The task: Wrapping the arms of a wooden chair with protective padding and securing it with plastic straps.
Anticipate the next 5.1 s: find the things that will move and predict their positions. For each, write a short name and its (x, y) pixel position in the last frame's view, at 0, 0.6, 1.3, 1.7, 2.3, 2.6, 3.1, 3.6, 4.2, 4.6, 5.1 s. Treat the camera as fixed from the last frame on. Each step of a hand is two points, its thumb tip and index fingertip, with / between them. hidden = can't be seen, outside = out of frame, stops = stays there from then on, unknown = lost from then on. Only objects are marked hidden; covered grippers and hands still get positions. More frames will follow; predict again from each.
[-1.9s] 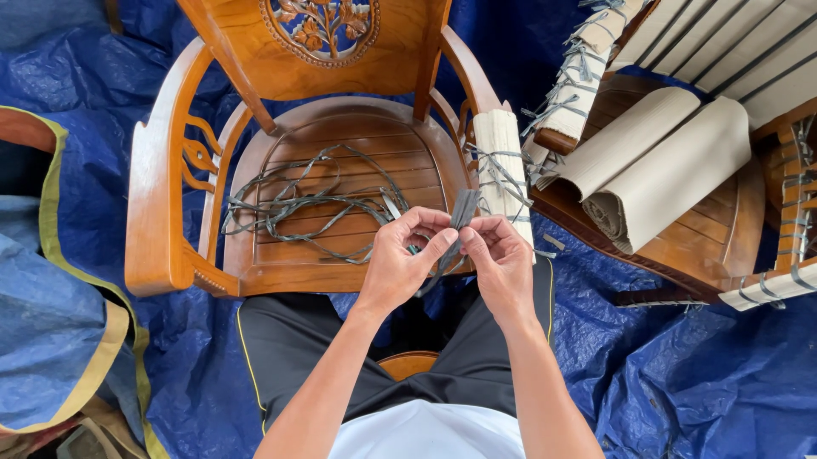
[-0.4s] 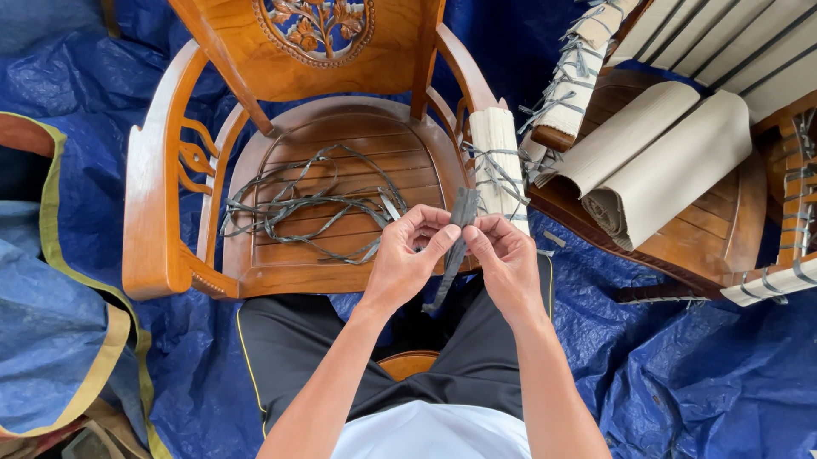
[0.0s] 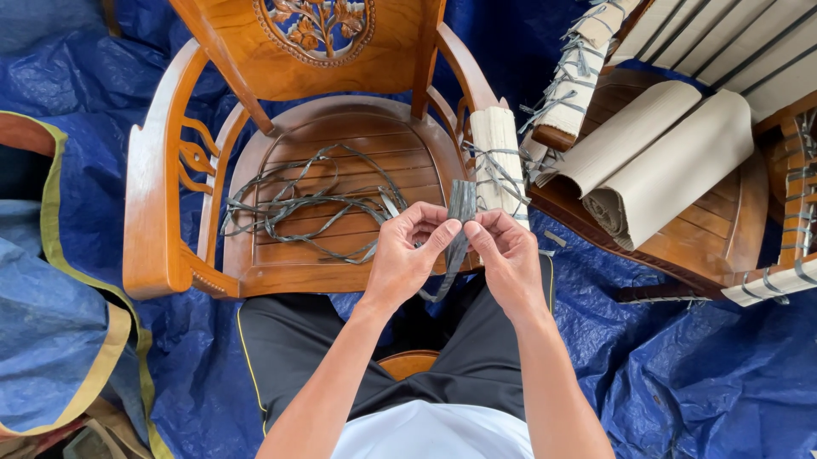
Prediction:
grey plastic strap: (458, 237) (457, 238) (455, 237) (457, 238) (457, 233) (458, 230) (610, 242) (619, 246) (488, 248) (486, 228) (554, 228)
grey plastic strap: hidden hidden hidden hidden hidden hidden (339, 188) (321, 200) hidden hidden hidden
left hand: (456, 225)/(452, 222) (454, 224)/(455, 224) (452, 223)/(453, 223) (452, 223)/(453, 224) (452, 218)/(452, 218) (441, 213)/(443, 213) (275, 168)/(277, 169) (327, 202)/(317, 202) (497, 253)/(500, 249) (460, 220)/(469, 220) (449, 250)/(456, 253)
right hand: (470, 226)/(468, 230) (467, 228)/(466, 229) (461, 231)/(463, 228) (465, 229)/(466, 231) (466, 224)/(467, 226) (470, 221)/(470, 224) (730, 212)/(716, 218) (615, 213)/(609, 218) (517, 254)/(509, 239) (568, 236)/(559, 236) (612, 245)/(591, 236)

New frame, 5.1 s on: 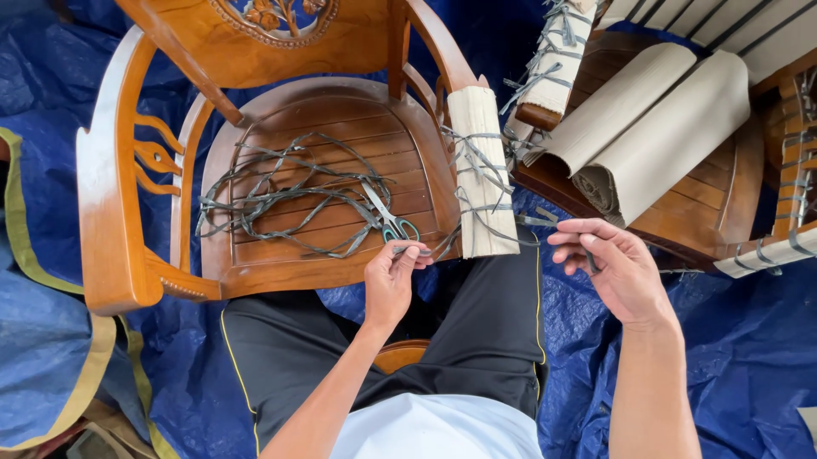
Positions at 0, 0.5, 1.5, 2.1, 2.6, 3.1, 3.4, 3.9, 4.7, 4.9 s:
grey plastic strap: (526, 221) (527, 228) (470, 256) (456, 234) (471, 230) (466, 223) (486, 252) (519, 242) (497, 314) (452, 253)
left hand: (417, 248)/(426, 250) (415, 255)/(425, 256) (440, 263)/(440, 254) (462, 240)/(459, 223) (463, 233)/(465, 229) (460, 263)/(453, 259) (443, 253)/(439, 252) (432, 269)/(427, 269) (435, 267)/(431, 269) (420, 246)/(417, 248)
right hand: (587, 238)/(566, 228) (590, 246)/(579, 239) (504, 260)/(495, 249) (462, 236)/(455, 227) (485, 229)/(476, 215) (486, 234)/(487, 226) (511, 221)/(514, 219) (534, 215)/(536, 217) (561, 228)/(553, 235) (549, 218)/(542, 222)

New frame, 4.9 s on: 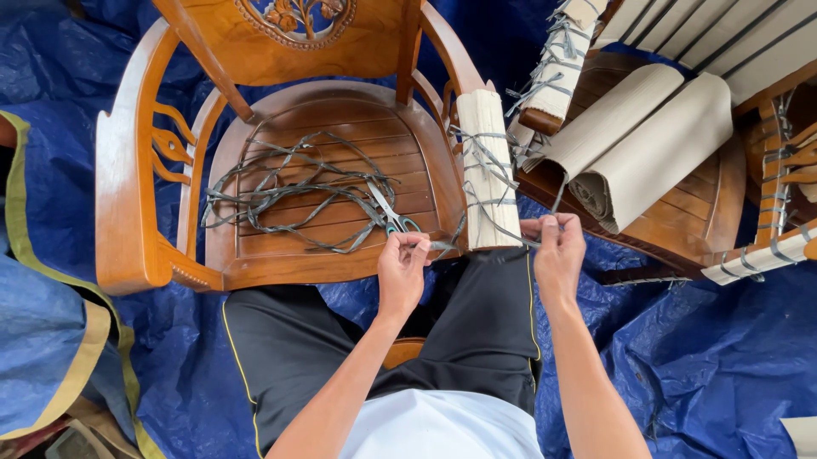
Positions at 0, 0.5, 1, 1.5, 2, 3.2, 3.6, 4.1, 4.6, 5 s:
grey plastic strap: (457, 247) (452, 233) (448, 214) (452, 217) (459, 228) (478, 223) (478, 219) (481, 221) (489, 223) (487, 222)
left hand: (427, 239)/(423, 242) (404, 218)/(402, 222) (390, 210)/(389, 211) (400, 220)/(398, 222) (438, 248)/(432, 248) (468, 210)/(472, 214) (476, 201)/(471, 227) (460, 214)/(461, 224) (447, 217)/(449, 220) (442, 218)/(446, 220)
right hand: (549, 215)/(542, 219) (556, 202)/(551, 208) (565, 205)/(559, 210) (574, 205)/(567, 210) (523, 225)/(525, 220) (491, 226)/(484, 216) (487, 226)/(482, 215) (495, 225)/(494, 219) (521, 227)/(520, 230) (504, 229)/(502, 215)

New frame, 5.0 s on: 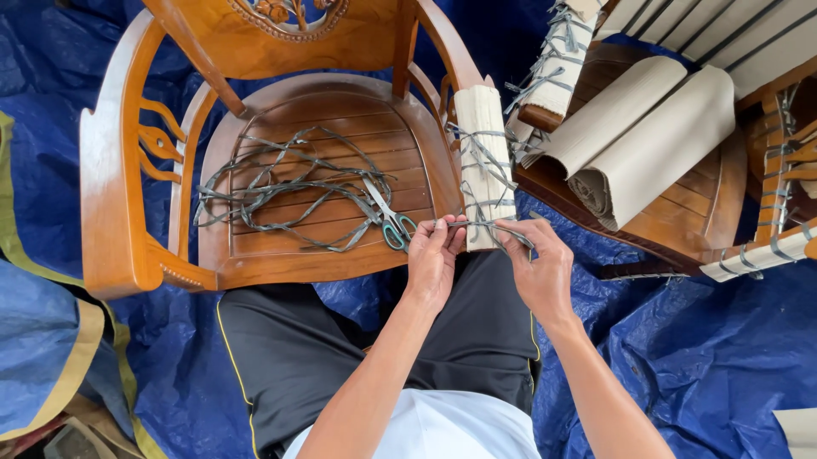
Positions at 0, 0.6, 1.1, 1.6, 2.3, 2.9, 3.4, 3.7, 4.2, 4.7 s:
left hand: (440, 219)/(443, 222) (447, 225)/(450, 229) (475, 212)/(470, 204) (457, 218)/(462, 214) (480, 224)/(475, 197) (477, 217)/(481, 209) (477, 223)/(474, 220) (445, 231)/(443, 220) (363, 274)/(356, 256) (343, 257)/(343, 249)
right hand: (502, 233)/(500, 219) (483, 205)/(483, 210) (482, 217)/(481, 214) (480, 216)/(489, 223) (492, 229)/(486, 215) (493, 229)/(494, 216) (504, 249)/(500, 239) (512, 265)/(518, 261) (414, 303)/(416, 299) (417, 300)/(419, 297)

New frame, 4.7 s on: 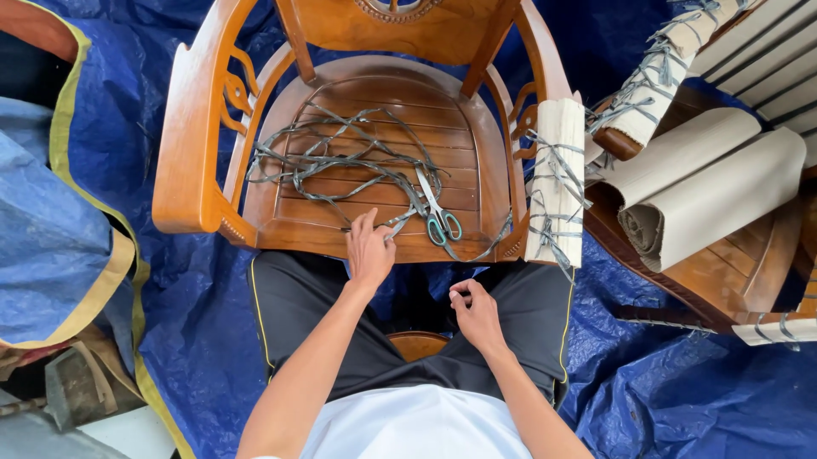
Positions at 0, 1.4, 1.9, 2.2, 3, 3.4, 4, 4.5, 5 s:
grey plastic strap: hidden hidden (461, 183) (454, 231) (607, 230) (552, 170) (507, 160) (509, 160) (521, 128)
left hand: (386, 237)/(388, 230) (437, 212)/(440, 197) (451, 204)/(459, 186) (434, 228)/(436, 217) (507, 152)/(514, 156) (498, 159)/(502, 169) (517, 147)/(517, 158) (514, 157)/(510, 157) (515, 132)/(510, 124)
right hand: (453, 293)/(454, 291) (443, 291)/(443, 290) (444, 288)/(444, 288) (455, 273)/(463, 255) (626, 235)/(614, 236) (535, 162)/(530, 159) (534, 166)/(530, 157) (530, 159)/(521, 160) (568, 157)/(568, 160)

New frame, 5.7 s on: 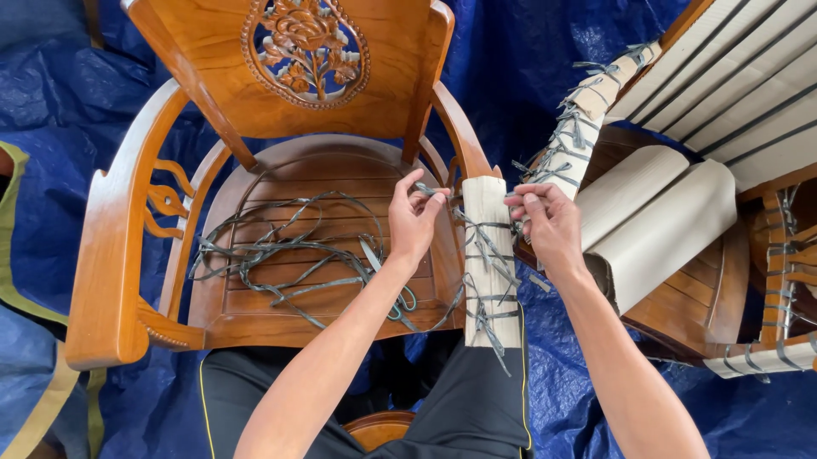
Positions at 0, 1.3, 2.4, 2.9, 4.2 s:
grey plastic strap: (449, 194) (466, 187) (473, 199) (469, 205) (491, 204)
left hand: (438, 195)/(418, 171) (464, 206)/(468, 199) (452, 200)/(463, 195) (462, 190)/(460, 219) (445, 200)/(457, 201)
right hand: (526, 195)/(516, 191) (481, 197)/(478, 188) (472, 196)/(470, 206) (485, 212)/(473, 203) (508, 205)/(509, 210)

